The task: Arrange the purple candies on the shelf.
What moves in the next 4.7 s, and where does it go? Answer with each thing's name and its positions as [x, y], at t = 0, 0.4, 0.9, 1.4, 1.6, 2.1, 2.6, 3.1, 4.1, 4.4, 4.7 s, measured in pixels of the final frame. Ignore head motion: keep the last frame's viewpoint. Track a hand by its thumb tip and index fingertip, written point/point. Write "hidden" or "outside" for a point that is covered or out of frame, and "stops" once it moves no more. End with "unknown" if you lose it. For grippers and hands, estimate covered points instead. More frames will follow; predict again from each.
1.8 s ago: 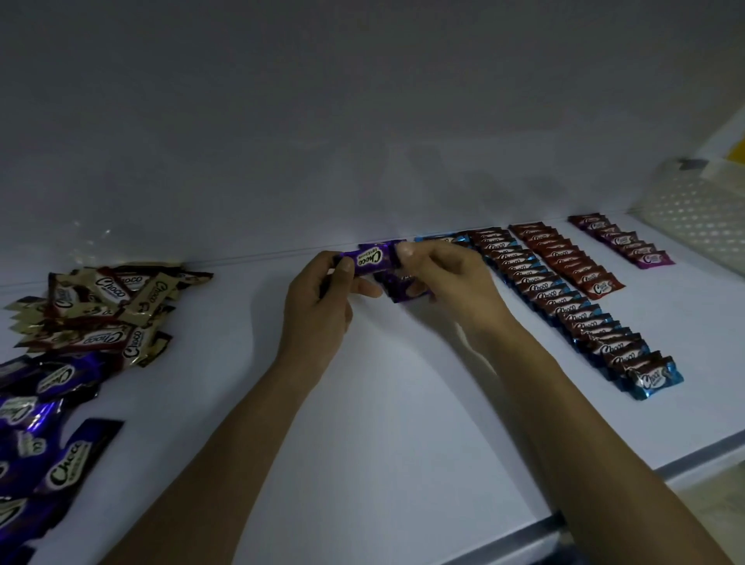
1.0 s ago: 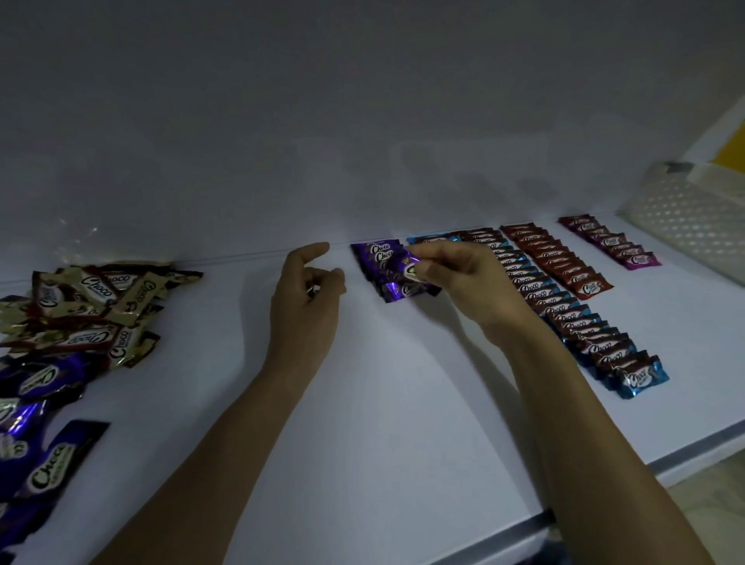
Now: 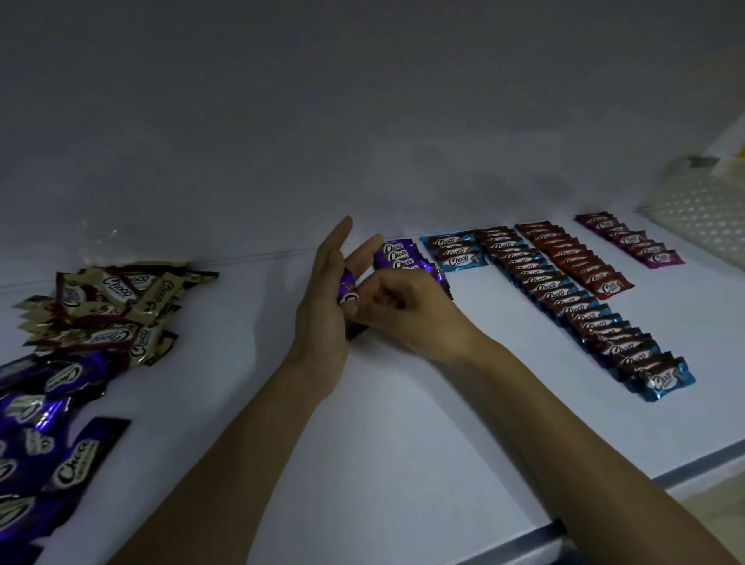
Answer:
purple Choco candy: [349, 298] [436, 270] [431, 303] stops
left hand: [335, 245]/[353, 216] [325, 244]/[348, 236] [359, 260]/[360, 246] [361, 277]/[367, 261] [401, 324]/[383, 321] [403, 323]/[391, 297] [401, 319]/[392, 291] [395, 311]/[387, 276] [91, 502]/[46, 379] [80, 457]/[80, 398] [54, 426]/[59, 367]
right hand: [350, 305]/[356, 311] [436, 268]/[428, 266] [433, 301]/[437, 293] [432, 299]/[441, 287] [448, 284]/[453, 277] [463, 281]/[441, 281] [465, 285]/[452, 283] [466, 281]/[456, 282] [130, 410]/[94, 415] [143, 406]/[104, 414] [159, 392]/[121, 398]

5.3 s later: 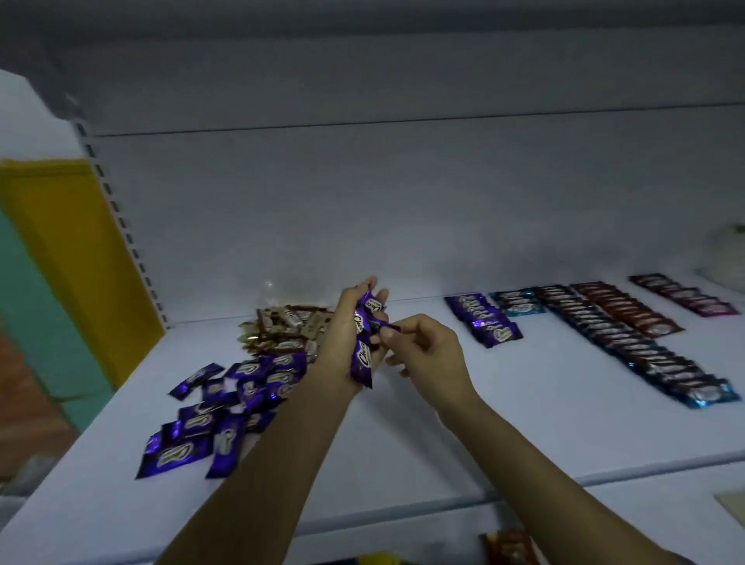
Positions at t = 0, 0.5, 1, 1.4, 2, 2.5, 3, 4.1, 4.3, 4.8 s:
purple Choco candy: [363, 361] [454, 412] [461, 397] [516, 359] [514, 364] [505, 341] [506, 341] [510, 332] stops
purple Choco candy: hidden hidden [453, 346] [455, 348] [458, 351] [458, 349] [458, 351] [464, 336] [487, 328] [501, 326]
left hand: [372, 286]/[384, 281] [456, 303]/[466, 304] [446, 303]/[460, 304] [458, 306]/[473, 307] [464, 306]/[477, 310] [463, 305]/[476, 308] [461, 306]/[474, 307] [458, 310]/[463, 299] [446, 308]/[453, 300] [481, 329]/[475, 323]
right hand: [384, 327]/[384, 331] [478, 341]/[469, 347] [452, 403]/[459, 392] [518, 362]/[506, 349] [522, 358]/[509, 346] [514, 337]/[504, 325] [514, 338]/[521, 339] [477, 341]/[474, 343] [504, 325]/[497, 340] [510, 327]/[515, 308]

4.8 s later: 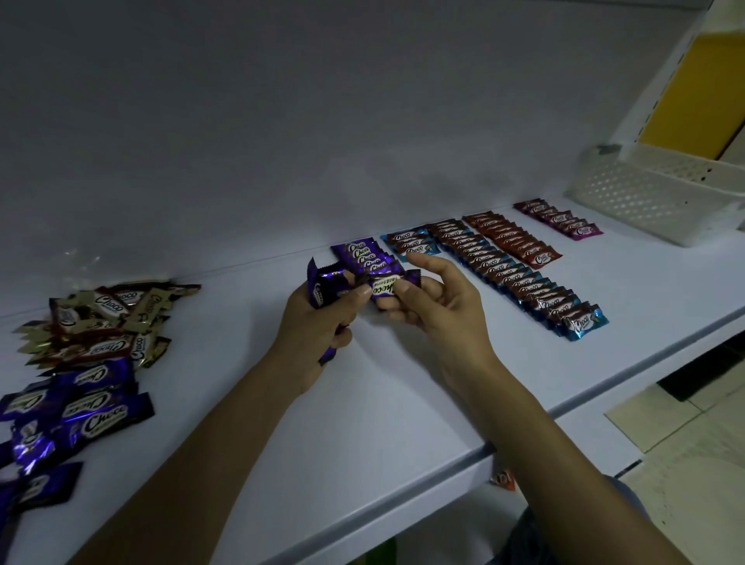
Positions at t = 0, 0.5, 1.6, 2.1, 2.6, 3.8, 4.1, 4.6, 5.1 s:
purple Choco candy: [389, 284] [415, 313] hidden [409, 301] [409, 301] [409, 301] hidden hidden hidden
purple Choco candy: hidden hidden [392, 290] [414, 308] [413, 326] [423, 319] [417, 307] hidden hidden
purple Choco candy: hidden hidden [353, 282] [358, 283] [348, 289] [365, 280] [373, 283] [414, 281] [429, 320]
purple Choco candy: hidden hidden [331, 291] [332, 281] [325, 278] [340, 289] [341, 294] [347, 298] [354, 288]
left hand: [366, 292]/[358, 285] [340, 260]/[358, 276] [366, 279]/[373, 297] [354, 273]/[370, 290] [348, 277]/[362, 287] [365, 280]/[373, 303] [370, 284]/[382, 304] [375, 278]/[378, 310] [367, 280]/[366, 295]
right hand: [399, 285]/[403, 261] [422, 303]/[423, 302] [396, 286]/[401, 298] [415, 318]/[411, 305] [422, 328]/[428, 320] [425, 314]/[425, 300] [433, 295]/[432, 283] [417, 291]/[422, 294] [432, 315]/[423, 307]

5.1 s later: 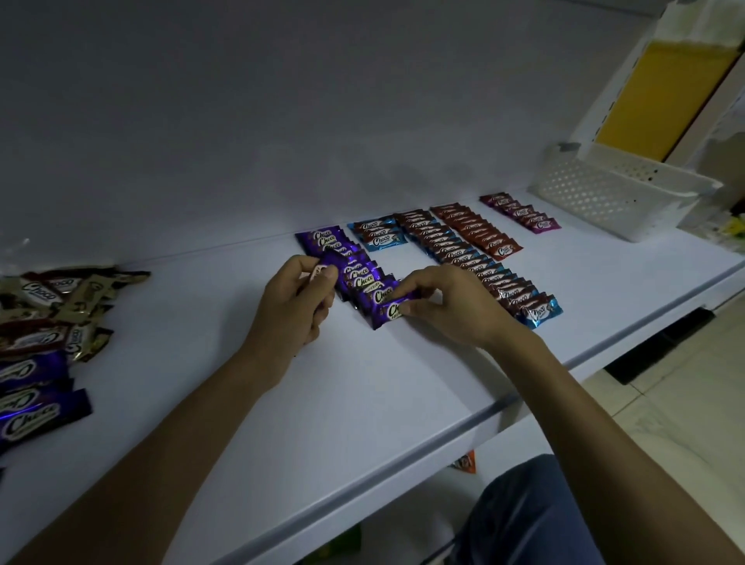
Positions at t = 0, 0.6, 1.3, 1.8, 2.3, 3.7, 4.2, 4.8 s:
purple Choco candy: [317, 276] [333, 275] [369, 275] [405, 316] [399, 310] hidden hidden hidden
purple Choco candy: hidden hidden hidden hidden hidden [397, 306] [408, 316] [405, 315]
left hand: [330, 269]/[328, 283] [336, 273]/[335, 295] [351, 288]/[360, 288] [345, 285]/[353, 286] [337, 279]/[348, 283] [346, 294]/[333, 253] [349, 294]/[343, 273] [340, 282]/[331, 282]
right hand: [397, 305]/[388, 297] [392, 299]/[406, 283] [369, 290]/[368, 285] [420, 310]/[401, 301] [409, 303]/[404, 290] [401, 306]/[400, 299] [414, 308]/[405, 305] [403, 309]/[411, 294]

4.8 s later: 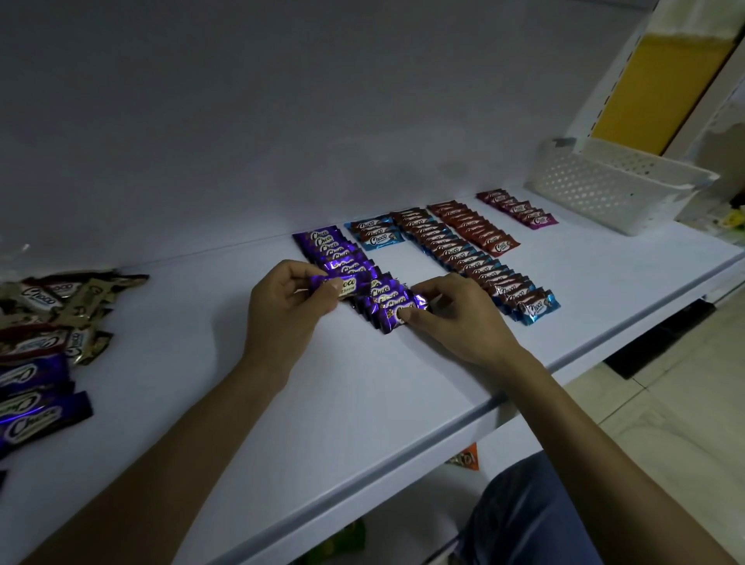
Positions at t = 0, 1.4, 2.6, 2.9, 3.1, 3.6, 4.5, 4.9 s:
purple Choco candy: [338, 285] [413, 325] [406, 323] stops
left hand: [337, 281]/[328, 281] [353, 313]/[319, 281] [419, 343]/[330, 284] [400, 333]/[333, 286] [405, 331]/[336, 286] [390, 319]/[320, 284] [35, 496]/outside [32, 434]/[35, 389]
right hand: [400, 307]/[408, 292] [420, 317]/[422, 312] [426, 217]/[398, 231] [410, 221]/[383, 238] [414, 225]/[386, 237] [393, 242]/[382, 248] [46, 431]/outside [80, 394]/[36, 397]

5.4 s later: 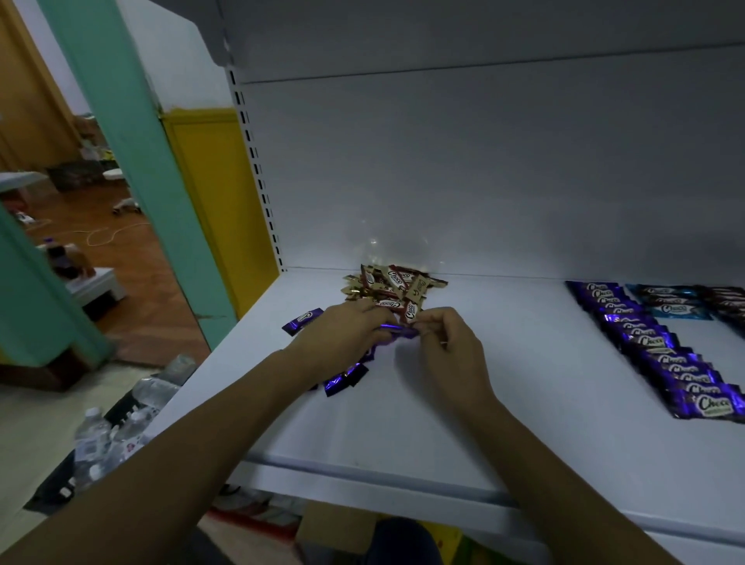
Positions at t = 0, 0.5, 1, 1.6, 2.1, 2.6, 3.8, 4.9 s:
purple Choco candy: hidden [441, 317] [546, 346] [618, 381] [643, 431] outside [741, 437] [739, 422]
purple Choco candy: hidden [424, 292] [500, 303] [554, 328] [608, 362] [651, 388] [674, 373] outside
purple Choco candy: hidden hidden hidden [535, 320] [571, 360] [623, 377] [619, 376] [622, 390]
left hand: [387, 326]/[399, 311] [437, 298]/[443, 291] [502, 307]/[500, 305] [558, 330]/[555, 325] [611, 365]/[616, 367] [677, 391]/[661, 408] [665, 372]/[669, 393] [620, 364]/[658, 377]
right hand: [429, 325]/[416, 315] [456, 311]/[464, 285] [562, 344]/[564, 338] [638, 392]/[631, 387] [661, 444]/[651, 422] outside/[719, 423] [731, 437]/[734, 417] outside

